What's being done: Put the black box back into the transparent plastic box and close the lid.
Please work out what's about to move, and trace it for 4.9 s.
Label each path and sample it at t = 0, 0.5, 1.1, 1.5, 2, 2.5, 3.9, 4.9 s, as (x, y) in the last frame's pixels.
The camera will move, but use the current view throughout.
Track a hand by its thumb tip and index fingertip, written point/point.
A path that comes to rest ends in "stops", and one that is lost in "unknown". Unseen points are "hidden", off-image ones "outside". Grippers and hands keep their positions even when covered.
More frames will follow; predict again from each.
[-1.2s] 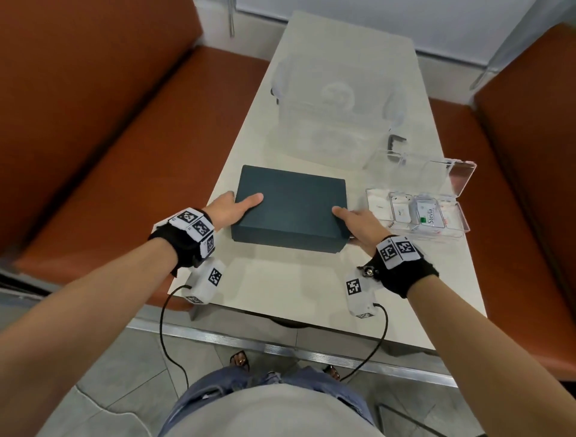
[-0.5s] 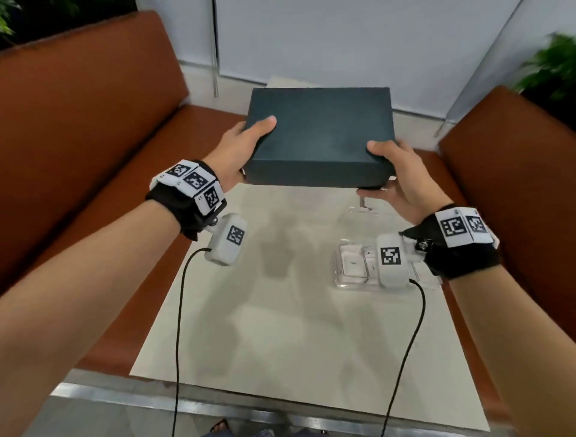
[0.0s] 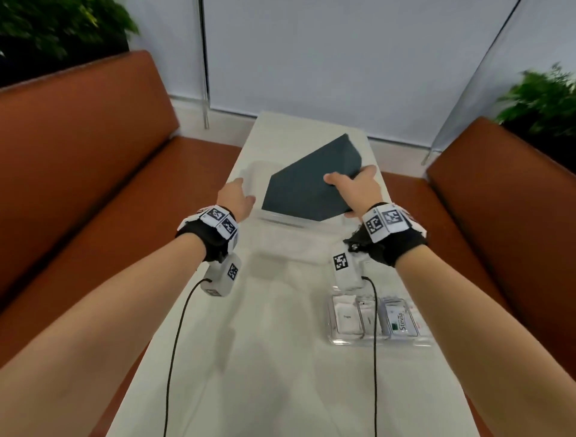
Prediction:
black box: (311, 183) (294, 200) (296, 207) (296, 207) (296, 207) (296, 207) hidden hidden
transparent lid with grey handle: (360, 238) (360, 238) (360, 238) (360, 238) (374, 248) (443, 186) (299, 192) (295, 195)
left hand: (252, 195)/(238, 179) (253, 197)/(242, 191) (331, 205)/(327, 195) (361, 219)/(347, 222) (363, 219)/(350, 224) (367, 200)/(349, 191) (250, 182)/(237, 187) (253, 199)/(243, 177)
right hand: (328, 174)/(356, 173) (321, 205)/(323, 206) (397, 187)/(394, 191) (409, 266)/(391, 248) (420, 280)/(424, 271) (499, 181)/(501, 167) (355, 210)/(359, 211) (366, 210)/(364, 205)

